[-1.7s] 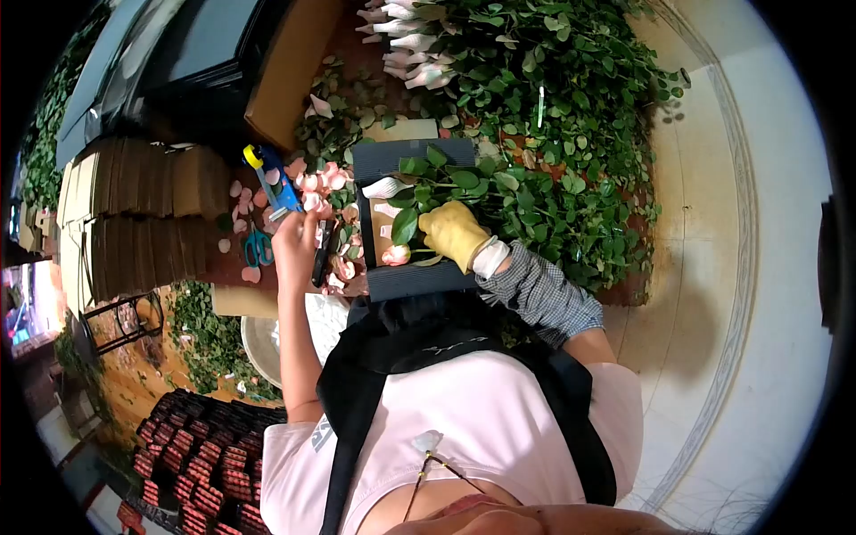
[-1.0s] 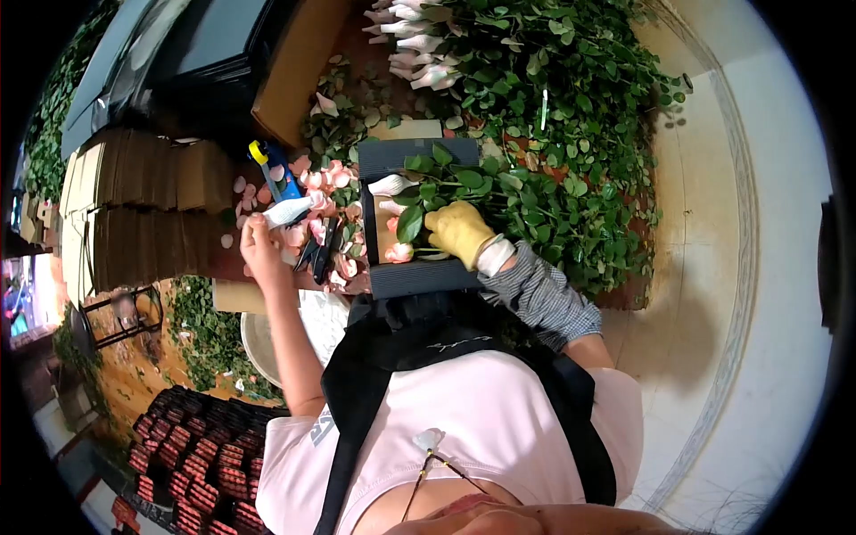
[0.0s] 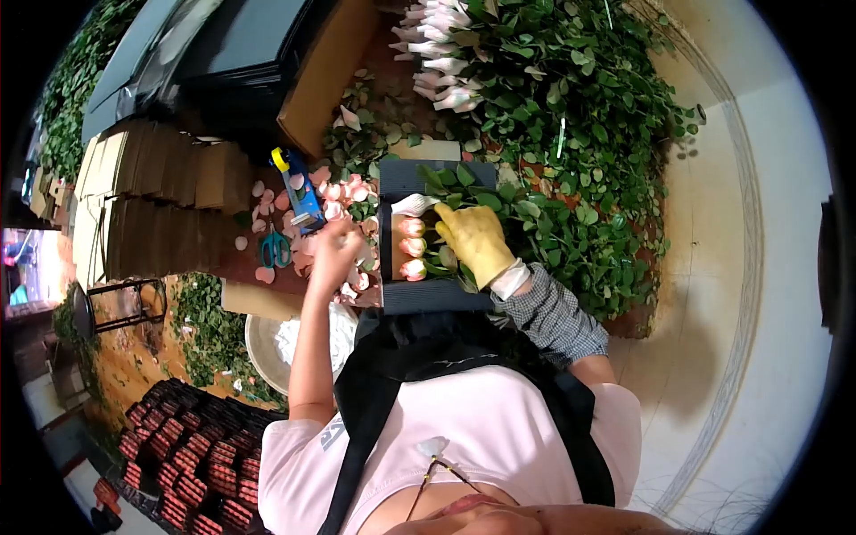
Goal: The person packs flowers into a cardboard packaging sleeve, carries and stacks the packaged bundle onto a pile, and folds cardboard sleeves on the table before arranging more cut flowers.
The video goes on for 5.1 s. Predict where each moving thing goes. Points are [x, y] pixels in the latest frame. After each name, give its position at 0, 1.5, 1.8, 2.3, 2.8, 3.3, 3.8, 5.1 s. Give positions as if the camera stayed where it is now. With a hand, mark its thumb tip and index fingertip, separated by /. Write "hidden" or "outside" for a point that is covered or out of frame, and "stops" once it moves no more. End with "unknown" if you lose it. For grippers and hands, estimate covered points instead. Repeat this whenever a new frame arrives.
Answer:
white foam bud net: [413, 206] [303, 331] hidden hidden hidden hidden hidden hidden
left hand: [357, 236]/[356, 235] [297, 346]/[261, 325] [385, 260]/[381, 255] [384, 249]/[388, 235] [409, 269]/[411, 247] [416, 267]/[419, 243] [384, 232]/[377, 221] [315, 220]/[318, 221]
right hand: [438, 225]/[445, 216] [434, 232]/[433, 221] [431, 249]/[438, 244] [425, 277]/[426, 250] [429, 242]/[433, 231] [428, 227]/[433, 208] [427, 237]/[430, 219] [424, 223]/[423, 205]

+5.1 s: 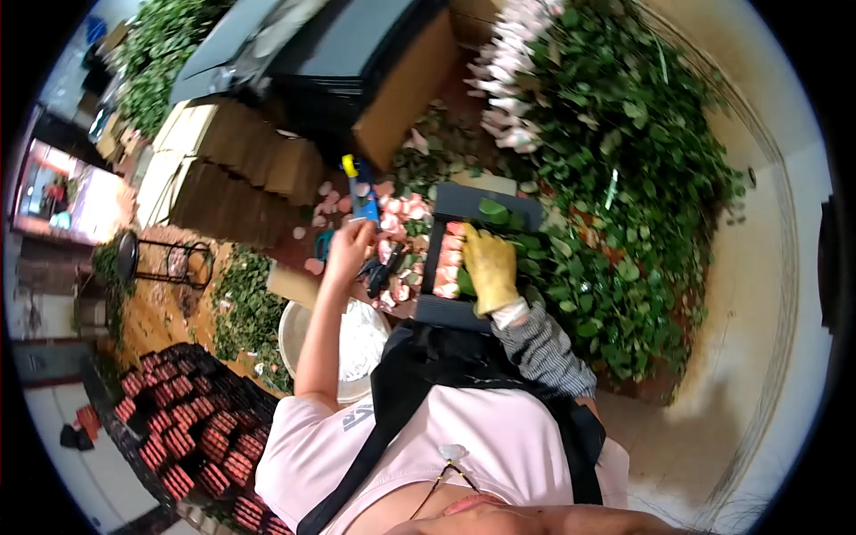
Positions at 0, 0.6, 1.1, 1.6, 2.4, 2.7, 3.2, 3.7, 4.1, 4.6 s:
bunch of leafy pink roses: [568, 274] [582, 288] stops
brown cardboard divider: hidden [296, 169] [457, 259] [458, 269] [463, 259] [455, 270] [463, 265] [469, 243] hidden hidden
left hand: [371, 224]/[373, 226] [293, 175]/[278, 163] [448, 262]/[433, 254] [459, 278]/[473, 242] [457, 268]/[471, 243] [464, 274]/[470, 242] [465, 286]/[473, 245] [456, 251]/[466, 238] [455, 292]/[474, 257] [451, 278]/[427, 231]
right hand: [468, 247]/[470, 230] [497, 275]/[501, 248] [470, 257]/[479, 244] [471, 260]/[480, 248] [487, 290]/[496, 254] [538, 238]/[539, 232] [513, 314]/[523, 278] [490, 269]/[501, 267] [475, 227]/[478, 203] [483, 269]/[486, 254]

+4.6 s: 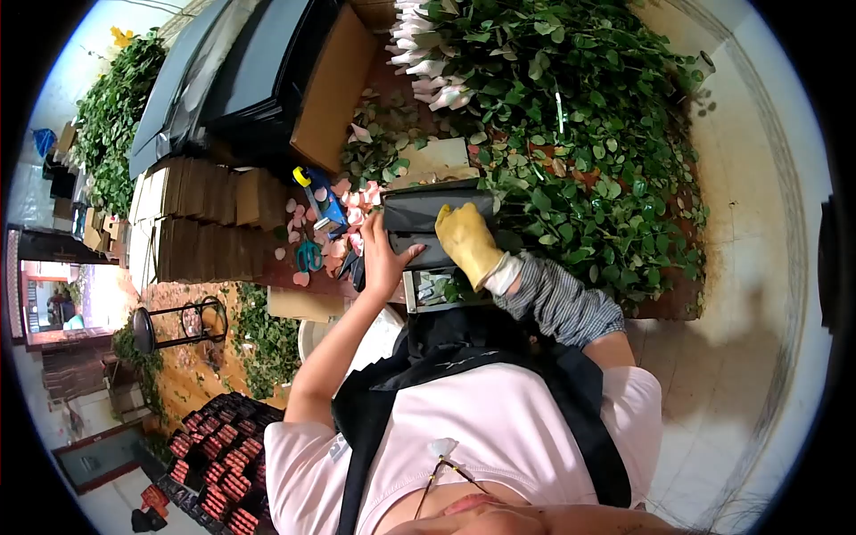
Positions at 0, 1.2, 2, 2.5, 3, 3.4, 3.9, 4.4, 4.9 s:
black stapler: hidden [359, 254] [384, 260] [374, 298] [379, 280] [368, 226] [367, 223] [515, 254] [498, 244]
left hand: [418, 246]/[379, 209] [364, 276]/[340, 253] [386, 284]/[380, 263] [361, 317]/[350, 288] [357, 284]/[361, 265] [370, 233]/[380, 239] [376, 247]/[375, 237] [453, 245]/[452, 200] [447, 240]/[451, 226]
right hand: [448, 228]/[447, 213] [420, 234]/[403, 222] [424, 233]/[406, 222] [421, 234]/[408, 224] [419, 235]/[406, 225] [419, 233]/[405, 223] [429, 234]/[415, 215] [512, 274]/[530, 270] [508, 277]/[513, 249]

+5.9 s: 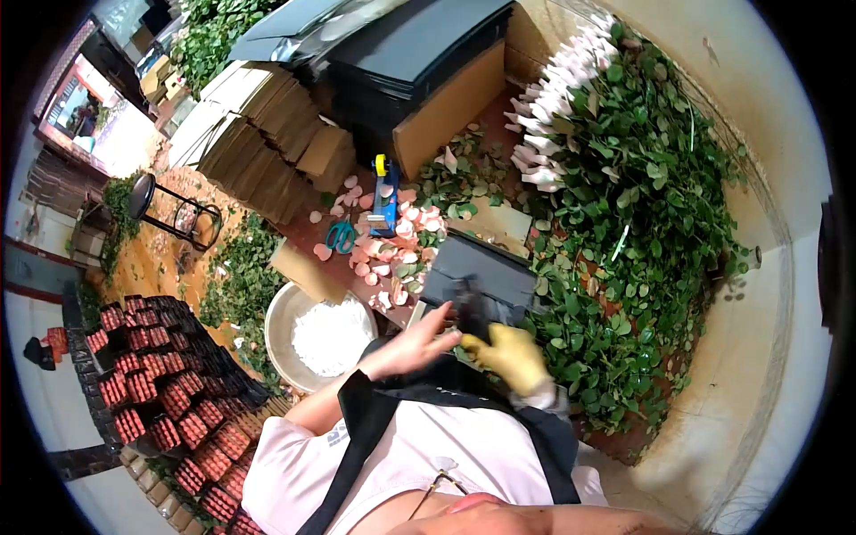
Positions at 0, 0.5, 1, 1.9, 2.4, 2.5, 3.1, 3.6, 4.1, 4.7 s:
black cardboard flower sleeve: [481, 278] [481, 278] [481, 278] [481, 278] [481, 278] [481, 278] [481, 278] [476, 283] [474, 281] [544, 298]
bunch of leafy pink roses: [582, 321] [582, 321] [582, 321] [582, 321] [582, 321] [582, 321] [582, 321] [582, 321] [566, 338] [613, 364]
black stapler: [471, 310] [401, 271] [370, 276] [379, 277] stops
strip of clear tape: hidden hidden hidden [370, 180] [371, 254] [390, 265] [541, 315] [544, 331] [513, 310] hidden
left hand: [453, 333]/[451, 303] [385, 284]/[380, 255] [346, 273]/[342, 253] [343, 230]/[346, 227] [399, 244]/[400, 255] [416, 236]/[418, 248] [537, 284]/[555, 256] [529, 316]/[530, 313] [495, 282]/[499, 258] [500, 342]/[498, 332]
right hand: [468, 340]/[487, 346] [376, 185]/[382, 191] [369, 229]/[373, 241] [366, 191]/[365, 203] [358, 274]/[360, 280] [376, 292]/[375, 298] [546, 351]/[528, 357] [547, 353]/[532, 355] [496, 352]/[498, 356] [571, 353]/[558, 334]

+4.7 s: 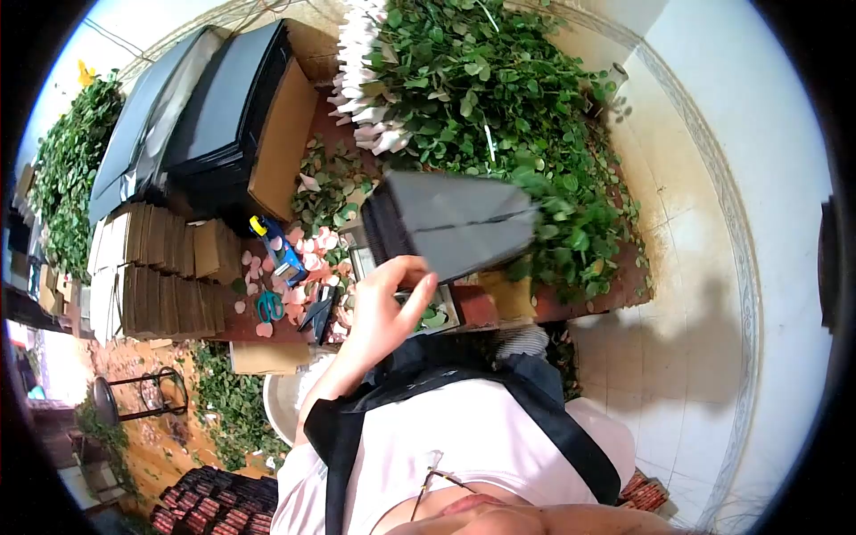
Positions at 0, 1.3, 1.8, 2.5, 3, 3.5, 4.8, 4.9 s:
black cardboard flower sleeve: [448, 225] [514, 257] [425, 307] [380, 517] outside outside outside outside
bunch of leafy pink roses: [548, 230] [671, 172] [388, 145] outside outside outside outside outside
left hand: [424, 276]/[418, 271] [401, 295]/[381, 244] [444, 408]/[354, 373] outside outside outside outside outside
right hand: [510, 251]/[488, 245] [513, 262]/[495, 255] [338, 297]/[332, 302] outside outside outside [308, 515]/[310, 508] [323, 497]/[326, 489]

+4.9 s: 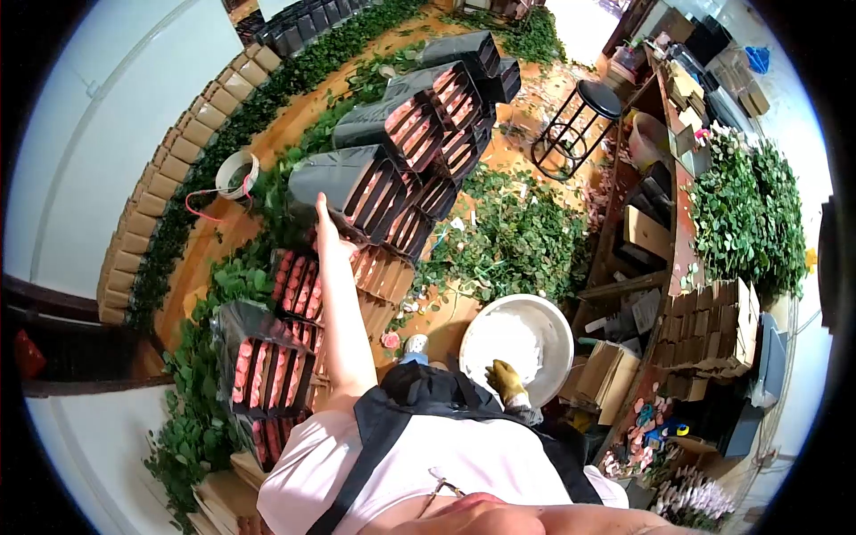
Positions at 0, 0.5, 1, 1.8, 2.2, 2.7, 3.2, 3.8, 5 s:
black cardboard flower sleeve: [350, 187] [345, 176] [346, 170] hidden hidden hidden hidden hidden hidden
left hand: [319, 191]/[337, 207] [335, 195]/[310, 205] [359, 200]/[315, 205] [586, 512]/[595, 506] [619, 515]/[622, 514] [635, 517]/[638, 519] [627, 516]/[629, 514] [626, 518]/[629, 517] [622, 455]/[641, 447]
right hand: [494, 360]/[491, 359] [474, 359]/[478, 350] [490, 391]/[495, 384] [550, 511]/[559, 506] outside/[619, 533] [621, 528]/[630, 530] outside outside [682, 470]/[690, 459]

